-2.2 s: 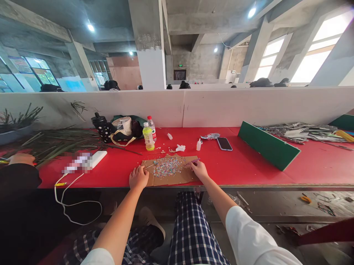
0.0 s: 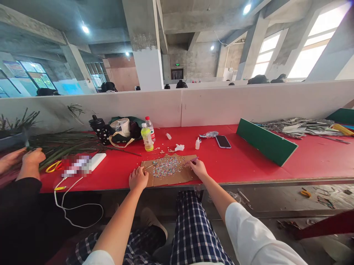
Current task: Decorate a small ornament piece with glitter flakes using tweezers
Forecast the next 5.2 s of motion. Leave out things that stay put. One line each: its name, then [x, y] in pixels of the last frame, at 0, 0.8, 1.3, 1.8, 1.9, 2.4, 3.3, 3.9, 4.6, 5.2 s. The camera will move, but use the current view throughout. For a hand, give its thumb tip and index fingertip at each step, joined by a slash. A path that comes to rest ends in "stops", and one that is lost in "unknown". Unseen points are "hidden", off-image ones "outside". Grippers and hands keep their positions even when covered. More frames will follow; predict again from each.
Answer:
right hand: [187, 162]/[188, 161] [187, 162]/[189, 162] [187, 162]/[188, 161] [186, 162]/[188, 162] [186, 163]/[188, 162] [187, 162]/[189, 162] [185, 165]/[185, 162] [184, 165]/[185, 162] [181, 166]/[179, 157] [179, 166]/[179, 156]

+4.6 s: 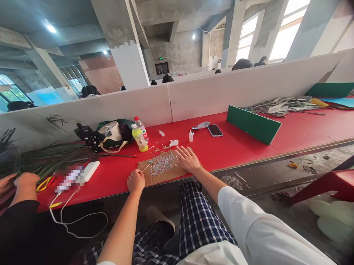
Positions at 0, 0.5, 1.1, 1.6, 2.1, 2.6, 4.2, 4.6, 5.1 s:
right hand: [177, 161]/[174, 153] [175, 161]/[174, 152] [176, 160]/[174, 151] [176, 160]/[174, 152] [176, 161]/[175, 153] [186, 148]/[188, 145] [191, 147]/[191, 147] stops

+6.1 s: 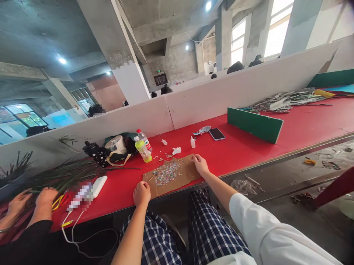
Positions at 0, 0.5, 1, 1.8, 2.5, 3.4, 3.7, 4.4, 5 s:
metal hairpin with glittery fan-shaped head: [152, 177] [152, 177] [151, 178] [152, 178] [154, 178] [162, 162] [166, 164] stops
long thin purple picking tool: hidden hidden hidden hidden [193, 159] [179, 156] [180, 154] stops
left hand: [150, 184]/[145, 184] [149, 185]/[145, 184] [149, 185]/[145, 184] [150, 185]/[145, 184] [153, 182]/[151, 181] [159, 163]/[160, 165] [161, 165]/[163, 166] [163, 167]/[165, 168] [163, 167]/[165, 166]
right hand: [190, 156]/[191, 156] [188, 160]/[189, 158] [187, 161]/[189, 159] [187, 161]/[189, 159] [190, 155]/[191, 160] [173, 159]/[175, 162] [175, 156]/[176, 159] [174, 155]/[175, 159] [176, 154]/[175, 155]

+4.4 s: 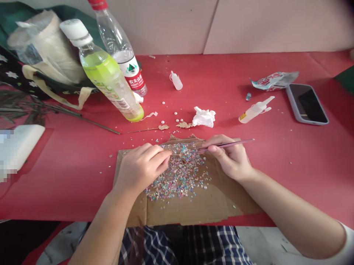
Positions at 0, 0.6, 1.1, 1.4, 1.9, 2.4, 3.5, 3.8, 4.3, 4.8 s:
metal hairpin with glittery fan-shaped head: [177, 154] [177, 153] [168, 143] [169, 145] [171, 145] [169, 145] [188, 159] stops
long thin purple picking tool: [225, 145] [231, 143] [229, 140] [231, 139] [229, 138] [228, 139] [251, 168] [250, 168] [249, 166] [249, 165]
left hand: [164, 153]/[169, 155] [164, 155]/[169, 156] [156, 149]/[161, 147] [160, 152]/[166, 151] [161, 153]/[167, 152] [159, 153]/[165, 151] [191, 164]/[191, 159] stops
right hand: [210, 146]/[203, 150] [214, 143]/[207, 142] [218, 138]/[211, 136] [218, 136]/[212, 135] [215, 137]/[209, 137] [215, 137]/[208, 136] [215, 161]/[216, 166] stops

